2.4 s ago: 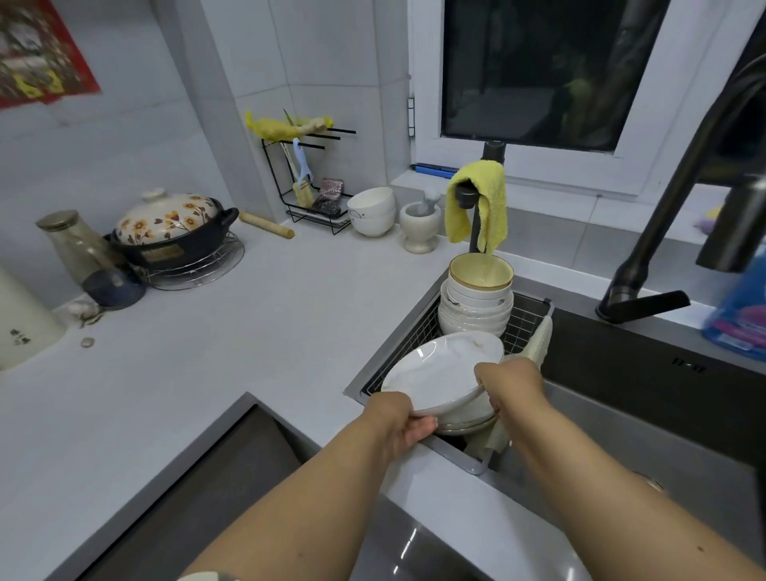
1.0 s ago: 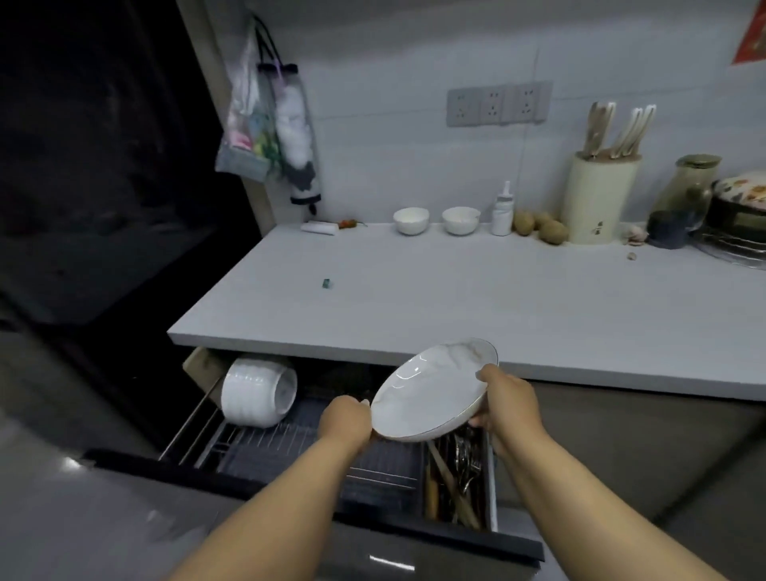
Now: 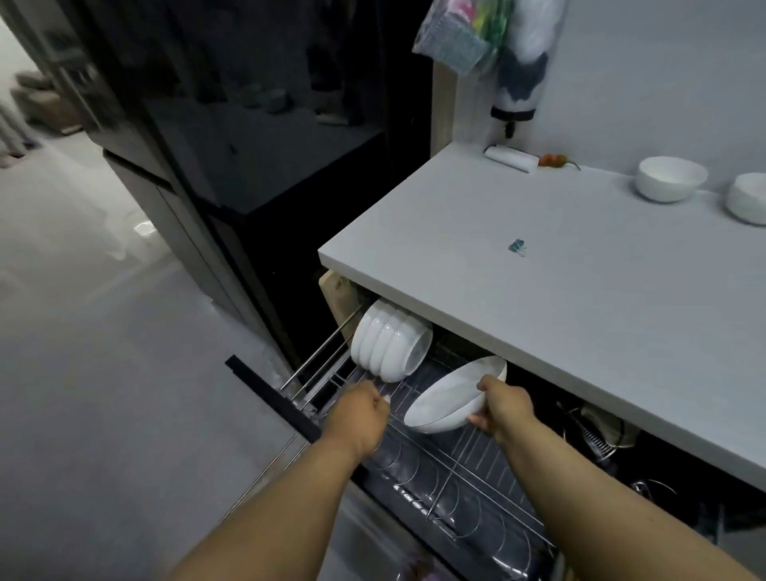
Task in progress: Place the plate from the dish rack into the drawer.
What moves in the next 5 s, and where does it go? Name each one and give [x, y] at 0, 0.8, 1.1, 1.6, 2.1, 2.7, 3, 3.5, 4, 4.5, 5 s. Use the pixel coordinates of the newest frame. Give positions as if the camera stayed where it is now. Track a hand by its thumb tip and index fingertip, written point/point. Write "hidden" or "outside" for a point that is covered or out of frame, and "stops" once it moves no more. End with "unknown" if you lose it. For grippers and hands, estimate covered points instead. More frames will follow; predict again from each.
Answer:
white gold-rimmed plate: [455, 395] [421, 367] [413, 369] [411, 367] [409, 361] [414, 357] stops
left hand: [386, 391]/[378, 405] [382, 393]/[372, 388] [380, 392]/[373, 385] [379, 395]/[371, 391] [377, 392]/[370, 387] [379, 395]/[375, 394] [395, 412]/[392, 412] [481, 435]/[470, 459] outside outside unknown
right hand: [477, 385]/[482, 392] [428, 350]/[433, 356] [422, 339]/[421, 349] [410, 345]/[417, 354] [408, 342]/[420, 349] [410, 368]/[415, 375] [426, 371]/[426, 376] [550, 409]/[549, 420] outside unknown

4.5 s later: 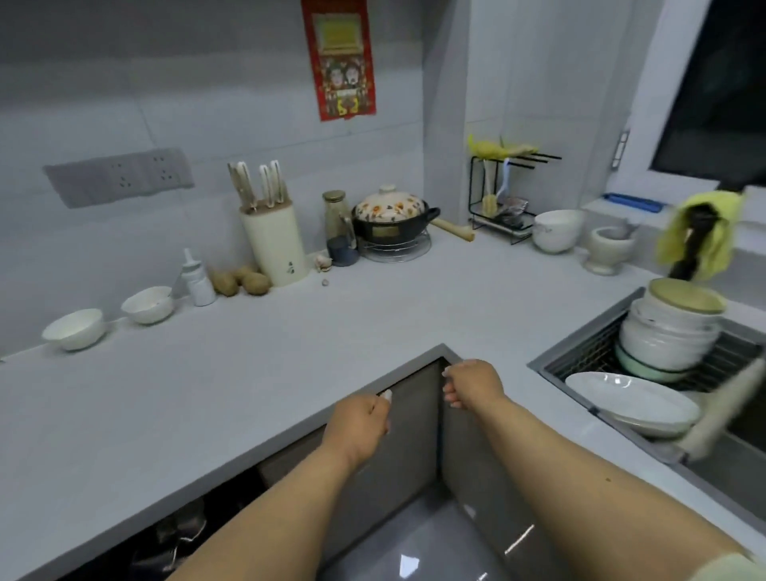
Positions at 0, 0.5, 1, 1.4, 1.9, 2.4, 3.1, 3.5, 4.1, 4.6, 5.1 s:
white gold-rimmed plate: [631, 399] [631, 399] [631, 399] [626, 394] [631, 390] [642, 376] [469, 355] [301, 429] outside outside outside
left hand: [388, 390]/[388, 430] [547, 358]/[542, 389] [562, 360]/[560, 384] [573, 362]/[556, 387] [580, 360]/[566, 386] [564, 354]/[568, 381] [416, 369]/[428, 371] [236, 473]/[256, 466] outside outside outside
right hand: [447, 373]/[446, 380] [649, 392]/[670, 394] [683, 405]/[690, 394] [693, 398]/[695, 397] [704, 392]/[696, 397] [726, 385]/[721, 386] [519, 312]/[532, 331] [361, 367]/[350, 364] outside outside outside

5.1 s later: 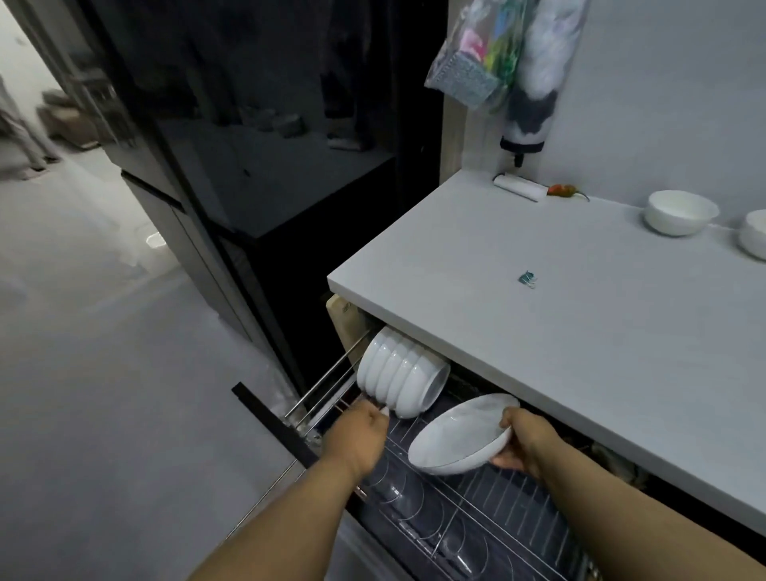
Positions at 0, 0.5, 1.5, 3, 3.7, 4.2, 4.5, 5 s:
white gold-rimmed plate: [463, 434] [453, 414] [431, 401] [436, 392] stops
left hand: [385, 406]/[384, 423] [392, 425]/[385, 432] [393, 429]/[383, 429] [439, 449]/[433, 464] outside unknown
right hand: [499, 426]/[495, 424] [470, 403]/[471, 405] [423, 390]/[449, 393] [484, 422]/[484, 440] outside unknown

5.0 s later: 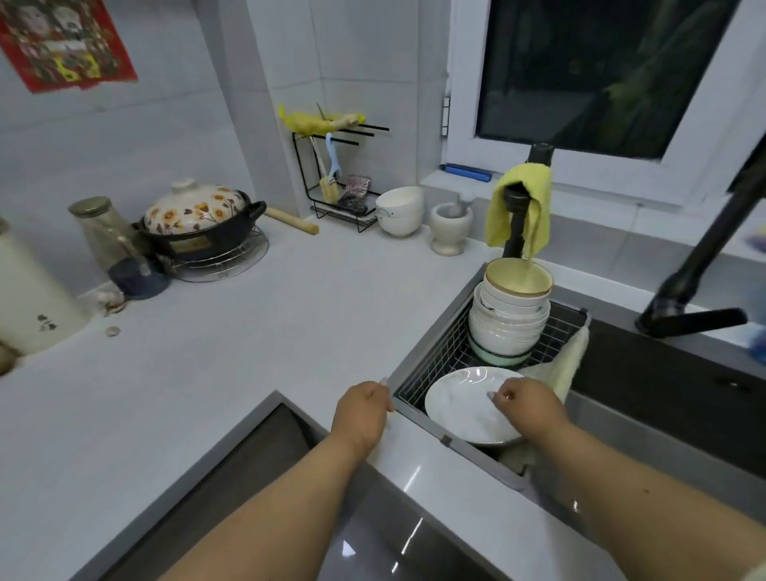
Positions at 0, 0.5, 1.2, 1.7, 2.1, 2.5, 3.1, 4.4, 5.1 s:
white gold-rimmed plate: [479, 405] [479, 405] [485, 396] [468, 388] [309, 425] outside hidden outside outside
left hand: [381, 378]/[388, 409] [401, 377]/[406, 408] [410, 376]/[418, 407] [390, 371]/[416, 403] [218, 434]/[251, 437] outside unknown
right hand: [489, 389]/[500, 402] [536, 388]/[531, 380] [543, 377]/[537, 379] [536, 371]/[543, 366] [363, 403]/[360, 389] [100, 564]/[94, 551] outside outside outside

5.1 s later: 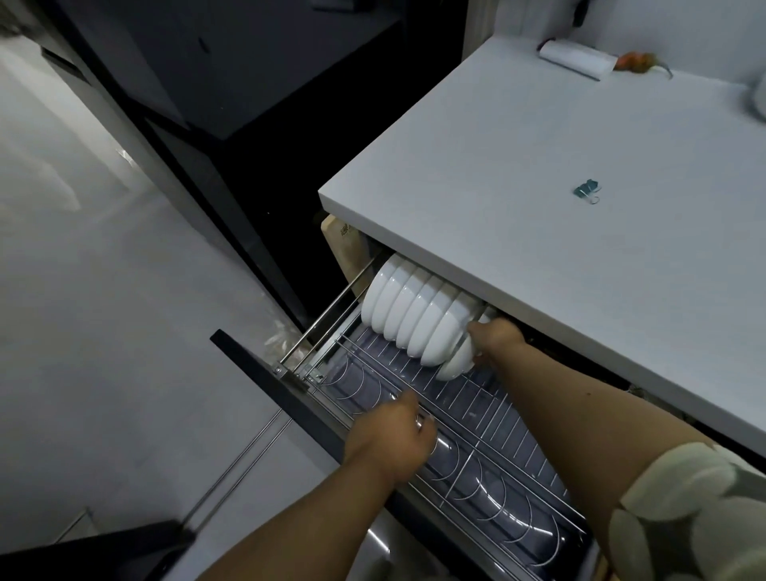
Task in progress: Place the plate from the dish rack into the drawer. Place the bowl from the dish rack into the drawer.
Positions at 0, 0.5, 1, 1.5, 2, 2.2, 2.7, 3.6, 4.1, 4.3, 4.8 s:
white gold-rimmed plate: [463, 351] [458, 343] [470, 336] stops
left hand: [430, 411]/[417, 407] [427, 411]/[417, 407] [437, 404]/[432, 412] [590, 491]/[598, 506] outside outside unknown
right hand: [466, 325]/[470, 334] [460, 312]/[473, 328] [476, 347]/[482, 364] [646, 430]/[629, 457] outside outside unknown

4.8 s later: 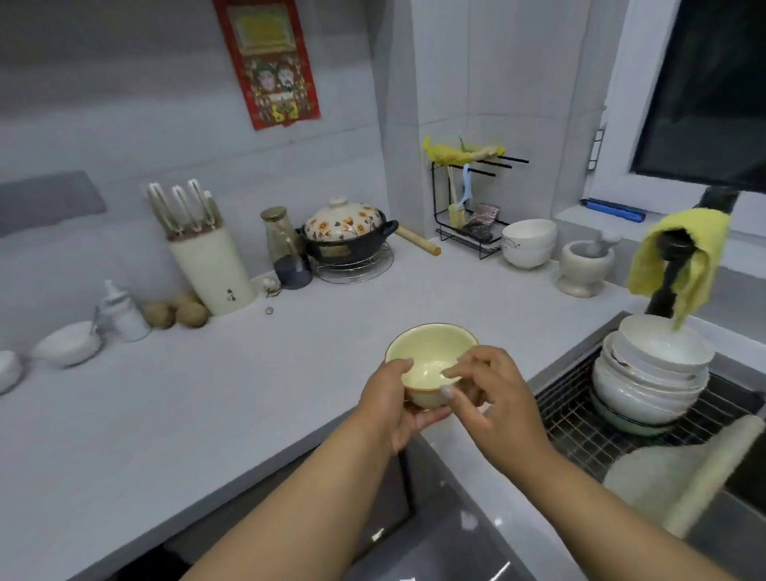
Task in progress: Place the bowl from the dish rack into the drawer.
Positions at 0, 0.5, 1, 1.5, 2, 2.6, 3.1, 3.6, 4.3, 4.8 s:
pale yellow bowl with brown rim: [431, 362] outside hidden outside outside outside outside outside stops
left hand: [415, 364]/[421, 367] [23, 562]/[89, 550] unknown
right hand: [444, 389]/[442, 375] [131, 525]/[123, 540] outside outside outside outside outside outside outside outside

